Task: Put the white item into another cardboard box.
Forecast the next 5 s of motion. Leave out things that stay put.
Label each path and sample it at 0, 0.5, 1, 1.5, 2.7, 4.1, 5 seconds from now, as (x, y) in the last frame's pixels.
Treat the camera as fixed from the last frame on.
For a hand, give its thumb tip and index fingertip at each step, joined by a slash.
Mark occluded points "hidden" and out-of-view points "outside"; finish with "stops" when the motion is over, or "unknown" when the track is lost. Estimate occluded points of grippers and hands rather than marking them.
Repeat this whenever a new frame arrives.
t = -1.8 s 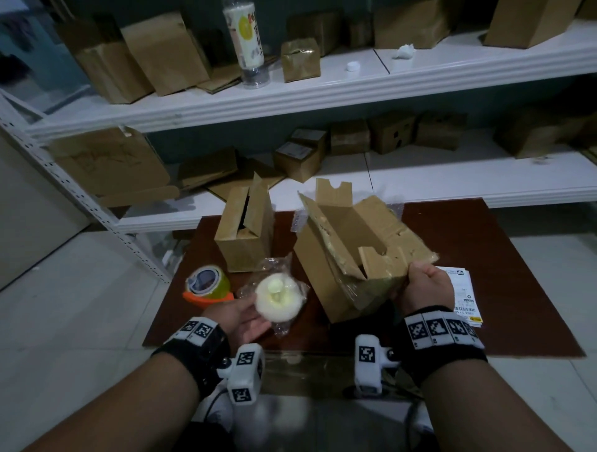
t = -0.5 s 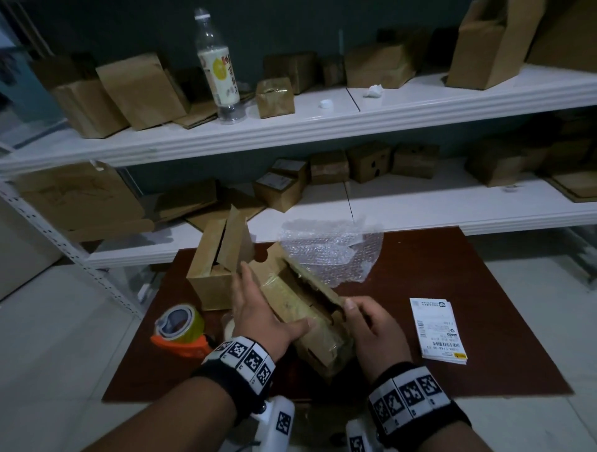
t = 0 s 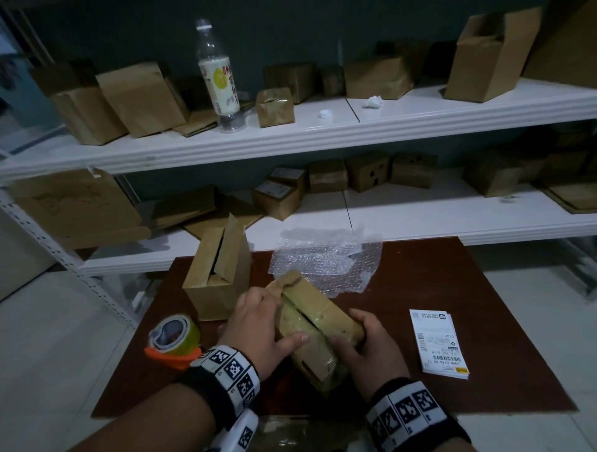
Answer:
taped cardboard box: (312, 331) (315, 332) (320, 338) (323, 289) (159, 264) (164, 276) (164, 276)
plain cardboard box with notched flaps: (218, 270) (218, 270) (218, 270) (218, 270) (218, 270) (308, 338) (319, 342)
left hand: (310, 334)/(284, 299) (291, 363)/(292, 279) (281, 343)/(321, 272) (303, 326)/(299, 247) (170, 268)/(135, 264) (304, 413)/(289, 349) (302, 370)/(284, 353)
right hand: (330, 339)/(343, 311) (333, 337)/(346, 316) (333, 337)/(344, 317) (372, 283)/(371, 274) (283, 284)/(287, 277) (303, 366)/(318, 345) (359, 360)/(339, 367)

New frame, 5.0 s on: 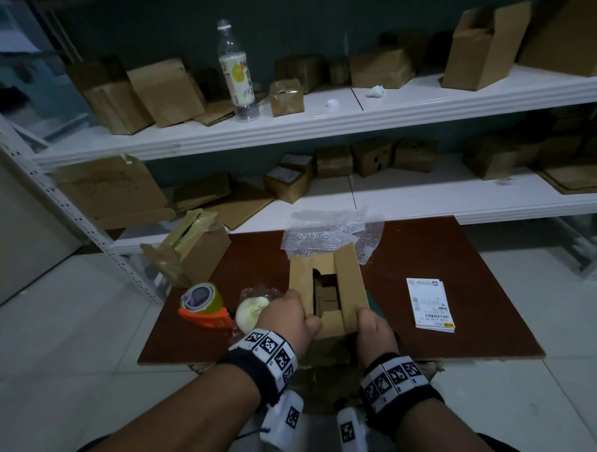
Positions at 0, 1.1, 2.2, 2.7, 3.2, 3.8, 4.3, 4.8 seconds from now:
plain cardboard box with notched flaps: (326, 298) (327, 295) (321, 301) (325, 298) (327, 299) (315, 319) (310, 313) (310, 315)
left hand: (313, 315)/(298, 304) (316, 306)/(279, 275) (302, 303)/(297, 299) (315, 271)/(297, 265) (329, 277)/(322, 237) (315, 271)/(302, 263) (289, 262)/(283, 276) (284, 270)/(278, 290)
right hand: (359, 309)/(343, 315) (332, 315)/(334, 320) (330, 316)/(336, 317) (330, 309)/(332, 306) (340, 280)/(354, 258) (340, 292)/(335, 290) (349, 290)/(343, 293) (347, 289)/(341, 312)

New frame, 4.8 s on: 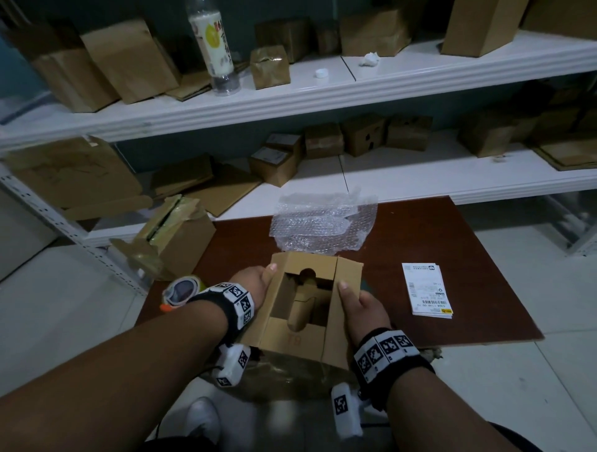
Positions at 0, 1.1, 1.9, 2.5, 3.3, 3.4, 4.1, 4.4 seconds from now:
plain cardboard box with notched flaps: (303, 308) (309, 300) (310, 297) (306, 287) (304, 280) (304, 279) (301, 280) (299, 281)
white round item in plastic bag: hidden (242, 269) (312, 281) (308, 283) stops
left hand: (274, 261)/(267, 282) (243, 275)/(229, 260) (326, 302)/(314, 297) (264, 332)/(279, 320) (249, 298)/(236, 254) (255, 292)/(234, 259) (247, 294)/(218, 255) (234, 303)/(218, 262)
right hand: (342, 279)/(337, 304) (351, 277)/(350, 291) (348, 273)/(350, 301) (346, 284)/(351, 282) (328, 291)/(357, 283) (327, 287)/(353, 288) (331, 251)/(328, 260) (331, 265)/(341, 266)

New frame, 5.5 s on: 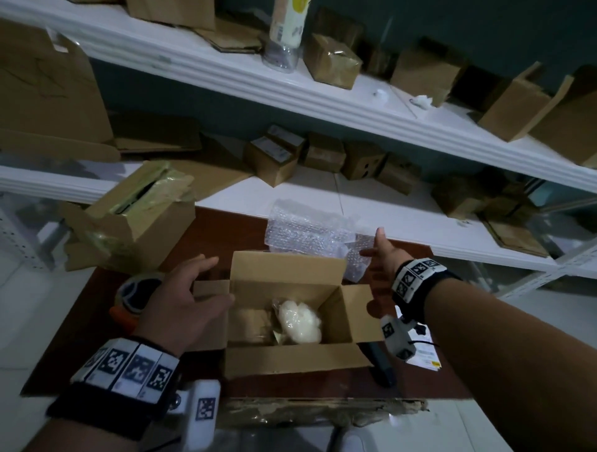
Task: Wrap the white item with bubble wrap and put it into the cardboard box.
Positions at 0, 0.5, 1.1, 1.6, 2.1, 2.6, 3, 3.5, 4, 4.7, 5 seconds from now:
plain cardboard box with notched flaps: (287, 315) (287, 315) (287, 315) (287, 315) (287, 315) (287, 315) (287, 315) (287, 315) (268, 304) (277, 314) (282, 316)
bubble wrap sheet: (319, 238) (318, 231) (388, 196) (343, 287) (316, 316) (362, 318) (343, 356) (382, 280) (302, 293) (293, 318) (296, 319)
left hand: (230, 295)/(219, 257) (218, 260)/(213, 245) (365, 306)/(306, 207) (451, 376)/(400, 310) outside/(373, 387) outside/(329, 309) (356, 426)/(355, 430) (278, 343)/(253, 303) (283, 394)/(275, 375) (271, 399)/(269, 374) (270, 403)/(266, 374)
right hand: (376, 225)/(358, 255) (376, 210)/(363, 240) outside/(513, 129) (531, 297)/(461, 320) (442, 380)/(406, 310) (466, 379)/(457, 334) (459, 382)/(448, 298) (465, 316)/(460, 293) (325, 305)/(321, 284) (274, 308)/(291, 294) unknown

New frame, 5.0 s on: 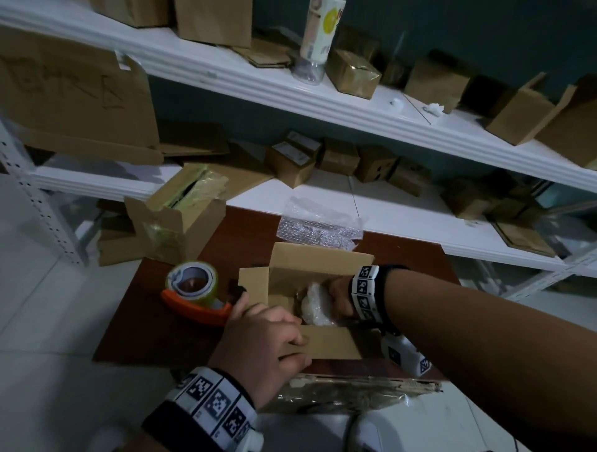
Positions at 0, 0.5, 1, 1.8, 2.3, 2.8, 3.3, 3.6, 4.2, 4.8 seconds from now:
plain cardboard box with notched flaps: (308, 303) (309, 303) (302, 299) (316, 295) (316, 277) (321, 264) (314, 265) (315, 267) (279, 285) (279, 285)
bubble wrap sheet: (324, 303) (331, 302) (327, 303) (332, 300) (326, 288) (326, 288) (326, 288) (326, 288) (326, 288) hidden
bubble wrap sheet: (320, 225) (320, 225) (320, 225) (320, 225) (320, 225) (320, 225) (321, 223) (323, 224) (402, 201) (294, 289)
left hand: (315, 360)/(306, 342) (315, 358)/(304, 348) (314, 355)/(304, 343) (318, 355)/(310, 339) (307, 331)/(300, 318) (307, 305)/(296, 304) (305, 300)/(294, 304) (306, 299)/(294, 305) (350, 330)/(283, 250) (293, 307)/(278, 274)

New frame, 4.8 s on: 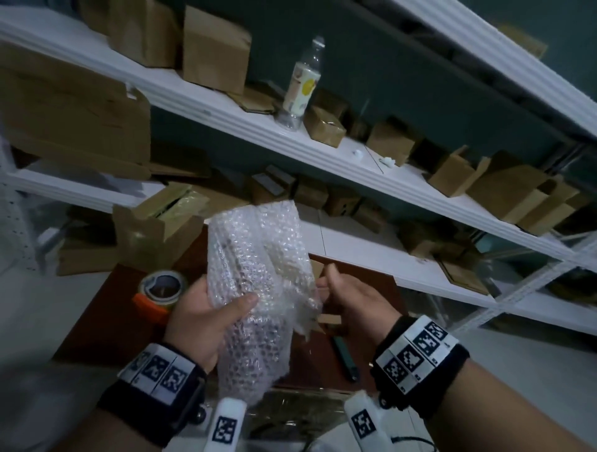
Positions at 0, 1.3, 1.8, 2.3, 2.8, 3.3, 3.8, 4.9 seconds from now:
plain cardboard box with notched flaps: (320, 298) (320, 298) (320, 298) (320, 298) (320, 298) (251, 295) (247, 288) (272, 289)
bubble wrap sheet: (259, 289) (283, 338) (272, 312) (285, 316) (283, 283) (258, 279) hidden (241, 292)
left hand: (257, 302)/(247, 278) (275, 332)/(279, 327) (250, 307)/(249, 307) (265, 308)/(253, 274) (237, 299)/(249, 300) (249, 312)/(246, 303) (244, 326)/(238, 316) (258, 320)/(247, 309)
right hand: (322, 267)/(309, 293) (313, 304)/(314, 266) (308, 268)/(304, 268) (291, 298)/(298, 287) (275, 265)/(285, 266) (249, 271)/(258, 263) (246, 297)/(238, 296) (296, 246)/(291, 250)

